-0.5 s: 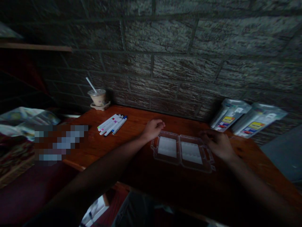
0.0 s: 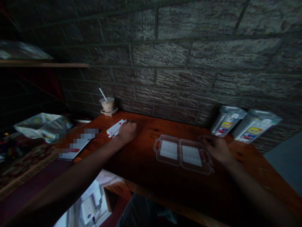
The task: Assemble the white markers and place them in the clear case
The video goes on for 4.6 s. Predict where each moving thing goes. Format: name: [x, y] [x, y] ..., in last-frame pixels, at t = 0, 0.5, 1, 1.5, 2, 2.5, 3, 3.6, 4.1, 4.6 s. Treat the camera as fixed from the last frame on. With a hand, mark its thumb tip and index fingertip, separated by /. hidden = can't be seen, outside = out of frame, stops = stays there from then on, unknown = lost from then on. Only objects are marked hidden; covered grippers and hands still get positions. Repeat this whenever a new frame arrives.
white marker: [130, 129] [133, 129] [175, 124] [185, 141] [191, 138] [192, 140] [189, 145] [189, 141] [189, 139] [191, 137]
left hand: [137, 129]/[138, 130] [131, 132]/[131, 133] [171, 128]/[172, 129] [184, 141]/[187, 143] [185, 142]/[190, 143] [186, 141]/[188, 134] [187, 146]/[193, 145] [182, 138]/[186, 139] [185, 142]/[187, 138] [183, 136]/[188, 133]
right hand: [201, 138]/[198, 140] [201, 138]/[198, 141] [201, 136]/[198, 138] [193, 139]/[192, 141] [196, 137]/[195, 136] [193, 142]/[191, 152] [191, 147]/[190, 154] [197, 143]/[195, 142] [197, 141]/[197, 141] [199, 139]/[200, 141]

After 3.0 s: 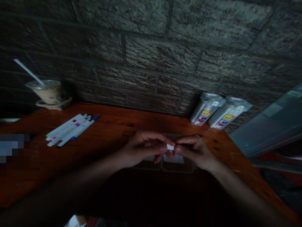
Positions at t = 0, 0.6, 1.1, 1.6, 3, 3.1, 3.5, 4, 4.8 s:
white marker: [171, 148] [170, 142] [171, 139] [173, 136] [176, 137] [176, 137] [174, 139] stops
left hand: [169, 148]/[176, 146] [162, 138]/[167, 140] [165, 144]/[168, 137] [164, 136]/[169, 129] [165, 141]/[166, 134] [165, 140]/[166, 135] [164, 137]/[162, 140] [164, 138]/[165, 132] [165, 140]/[162, 137]
right hand: [174, 149]/[172, 156] [180, 141]/[178, 139] [181, 139]/[180, 138] [183, 136]/[183, 138] [179, 137]/[181, 137] [179, 137]/[180, 137] [176, 141]/[176, 139] [178, 135]/[179, 138] [176, 140]/[177, 140]

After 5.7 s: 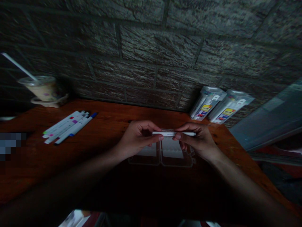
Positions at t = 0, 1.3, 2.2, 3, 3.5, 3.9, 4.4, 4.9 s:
white marker: [173, 134] [169, 141] [168, 141] [167, 139] [166, 135] [163, 129] stops
left hand: [164, 138]/[161, 134] [166, 142]/[170, 139] [167, 144]/[167, 140] [167, 141]/[167, 139] [163, 133]/[164, 134] [157, 124]/[159, 126] [155, 121]/[156, 124] [154, 121]/[156, 123]
right hand: [175, 136]/[175, 133] [167, 145]/[169, 141] [167, 146]/[167, 142] [167, 145]/[166, 140] [171, 139]/[170, 136] [175, 133]/[173, 136] [180, 131]/[173, 129] [177, 137]/[174, 128]

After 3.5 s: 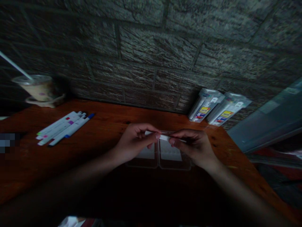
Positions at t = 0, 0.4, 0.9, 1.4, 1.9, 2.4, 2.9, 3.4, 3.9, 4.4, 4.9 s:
white marker: [165, 137] [161, 131] [161, 130] [161, 129] [161, 130] [163, 129] [164, 126] stops
left hand: [162, 136]/[162, 136] [155, 125]/[157, 128] [153, 123]/[154, 125] [152, 123]/[154, 125] [152, 122]/[154, 126] [153, 121]/[154, 125] [154, 121]/[158, 122] [151, 121]/[157, 122] [151, 120]/[156, 124] [147, 121]/[156, 121] [148, 127]/[159, 121]
right hand: [169, 141]/[168, 139] [173, 135]/[172, 139] [178, 134]/[171, 131] [176, 139]/[173, 130] [175, 139]/[172, 131] [182, 135]/[175, 127] [181, 129]/[176, 125] [181, 129]/[176, 128] [176, 135]/[174, 128] [181, 128]/[177, 127] [181, 126]/[179, 128]

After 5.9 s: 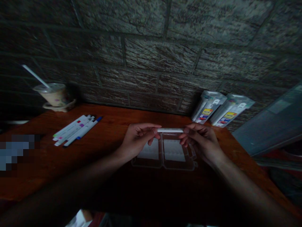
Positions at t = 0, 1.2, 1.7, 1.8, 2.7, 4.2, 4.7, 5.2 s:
white marker: [171, 131] [172, 143] [171, 138] [171, 136] [166, 130] [173, 129] [174, 130] [176, 130]
left hand: [160, 130]/[162, 128] [167, 145]/[172, 144] [166, 140]/[167, 136] [166, 137]/[166, 135] [156, 125]/[158, 125] [159, 130]/[166, 123] [164, 136]/[171, 127] [164, 134]/[170, 128]
right hand: [184, 129]/[183, 131] [168, 147]/[173, 145] [172, 140]/[173, 138] [173, 138]/[173, 137] [179, 134]/[175, 131] [187, 125]/[185, 125] stops

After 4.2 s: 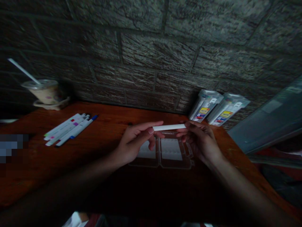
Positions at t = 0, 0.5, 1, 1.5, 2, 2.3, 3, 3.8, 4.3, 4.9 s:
white marker: [170, 127] [171, 129] [173, 128] [174, 130] [172, 129] [171, 128] [170, 130] [168, 141] [171, 142] [168, 136]
left hand: [156, 129]/[164, 122] [161, 135]/[168, 126] [160, 133]/[167, 126] [160, 133]/[165, 130] [159, 135]/[163, 128] [158, 133]/[164, 124] [157, 130]/[158, 128] [164, 142]/[163, 141] [164, 144]/[168, 143] [161, 136]/[162, 136]
right hand: [185, 124]/[182, 124] [185, 124]/[182, 124] [186, 123]/[183, 124] [188, 125]/[184, 124] [184, 123]/[181, 128] [185, 122]/[184, 127] [183, 126]/[180, 130] [166, 145]/[167, 141] [165, 145]/[168, 143] [170, 139]/[170, 134]

